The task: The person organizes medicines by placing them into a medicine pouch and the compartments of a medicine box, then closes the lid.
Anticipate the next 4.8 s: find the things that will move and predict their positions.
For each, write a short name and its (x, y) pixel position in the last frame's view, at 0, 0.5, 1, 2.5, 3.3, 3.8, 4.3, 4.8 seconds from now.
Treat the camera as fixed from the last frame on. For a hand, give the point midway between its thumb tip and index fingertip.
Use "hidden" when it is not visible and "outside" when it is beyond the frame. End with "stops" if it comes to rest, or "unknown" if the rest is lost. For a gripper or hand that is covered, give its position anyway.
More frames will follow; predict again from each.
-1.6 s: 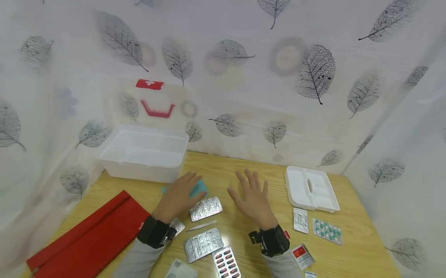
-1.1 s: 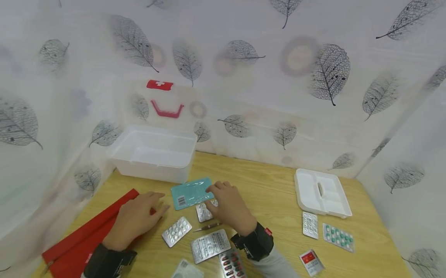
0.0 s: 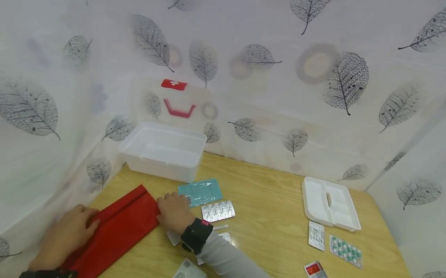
red medicine pouch: (114, 230) (115, 232) (123, 235) (193, 225) (190, 224) (189, 232) (180, 237) (184, 250)
white translucent packet: (190, 271) (190, 271) (190, 271) (190, 271) (190, 271) (190, 271) (182, 274) (174, 277)
left hand: (96, 218) (98, 215) (102, 218) (191, 201) (180, 193) (175, 190) stops
right hand: (159, 213) (162, 214) (175, 205) (204, 215) (204, 237) outside outside outside

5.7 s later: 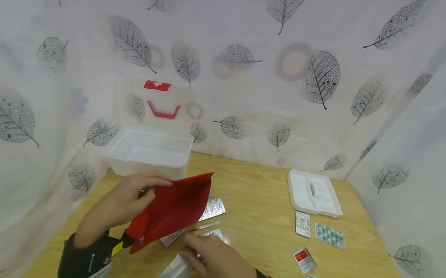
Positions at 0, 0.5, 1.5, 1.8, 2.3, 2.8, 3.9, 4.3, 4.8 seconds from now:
white translucent packet: (177, 267) (193, 246) (178, 222) (176, 221) (176, 217) (177, 212) (171, 211) stops
blister pack of red capsules: (225, 266) (225, 266) (225, 266) (225, 266) (225, 266) (225, 266) (226, 264) (225, 245) (210, 210)
left hand: (166, 189) (167, 190) (167, 192) (166, 192) (163, 191) (155, 181) (160, 181) (163, 182) (166, 185)
right hand: (179, 256) (196, 235) (183, 226) (186, 225) (214, 228) (231, 246) (233, 257) (229, 245) (215, 212)

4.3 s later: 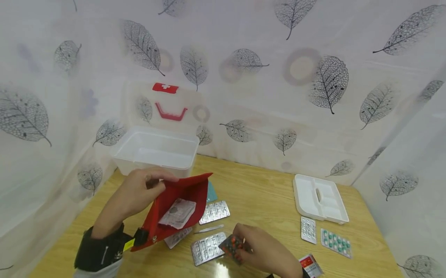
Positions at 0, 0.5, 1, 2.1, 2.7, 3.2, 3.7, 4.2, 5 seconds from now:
white translucent packet: (178, 213) (180, 215) (186, 224) (186, 226) (188, 215) (189, 215) (188, 216) (190, 218) (184, 215)
blister pack of red capsules: (233, 247) (219, 212) (193, 211) (189, 215) (183, 212) (184, 211) (182, 212) (183, 213) (175, 211)
large silver blister pack: (209, 249) (209, 249) (209, 249) (209, 249) (209, 249) (209, 249) (209, 249) (208, 249) (206, 240)
left hand: (169, 183) (172, 186) (176, 189) (177, 189) (175, 185) (175, 184) (175, 184) (177, 184) (172, 183)
right hand: (234, 248) (221, 214) (194, 214) (192, 214) (215, 223) (213, 242) (212, 250) (214, 249) (213, 241)

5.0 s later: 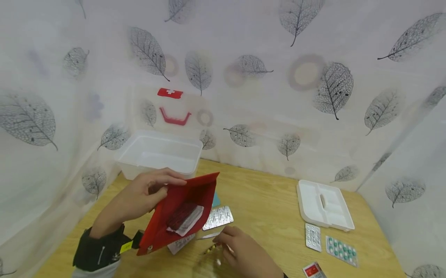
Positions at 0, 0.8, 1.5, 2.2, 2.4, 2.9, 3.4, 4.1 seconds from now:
white translucent packet: (189, 220) (189, 224) (188, 230) (187, 237) (188, 235) (191, 228) (188, 221) (188, 220)
large silver blister pack: (213, 246) (201, 225) (191, 223) (185, 224) (183, 223) (183, 221) (180, 215) (181, 213)
left hand: (176, 187) (178, 191) (181, 192) (182, 194) (183, 194) (180, 192) (172, 185) (171, 185)
right hand: (217, 247) (209, 220) (198, 222) (188, 223) (190, 225) (201, 218) (222, 222) (183, 237)

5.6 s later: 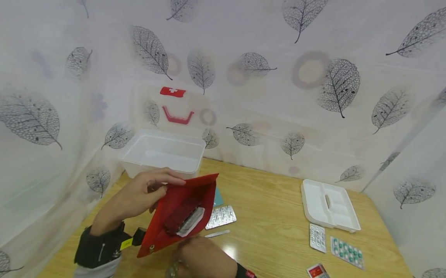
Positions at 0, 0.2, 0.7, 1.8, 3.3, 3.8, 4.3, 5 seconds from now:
red medicine pouch: (180, 213) (180, 213) (180, 214) (184, 221) (183, 218) (179, 214) (179, 216) (178, 218)
white translucent packet: (191, 222) (191, 222) (192, 224) (191, 241) (194, 229) (188, 224) (190, 227) (188, 228)
small silver blister pack: (173, 270) (177, 271) (202, 244) (188, 229) (188, 219) (182, 210) (182, 213) (178, 214)
left hand: (176, 187) (176, 188) (177, 188) (185, 197) (180, 193) (173, 189) stops
right hand: (173, 270) (176, 274) (200, 240) (191, 232) (226, 215) (221, 221) (216, 234) (219, 239)

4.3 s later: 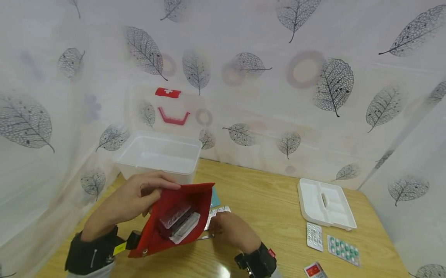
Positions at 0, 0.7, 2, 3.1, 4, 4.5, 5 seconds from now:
white translucent packet: (185, 229) (184, 230) (188, 231) (184, 242) (189, 233) (185, 227) (180, 225)
metal tweezers: (207, 237) (208, 240) (219, 221) hidden hidden hidden hidden
left hand: (168, 191) (169, 193) (172, 193) (181, 198) (175, 195) (168, 190) (162, 186)
right hand: (212, 235) (216, 240) (225, 227) (182, 226) (217, 202) (220, 206) (218, 215)

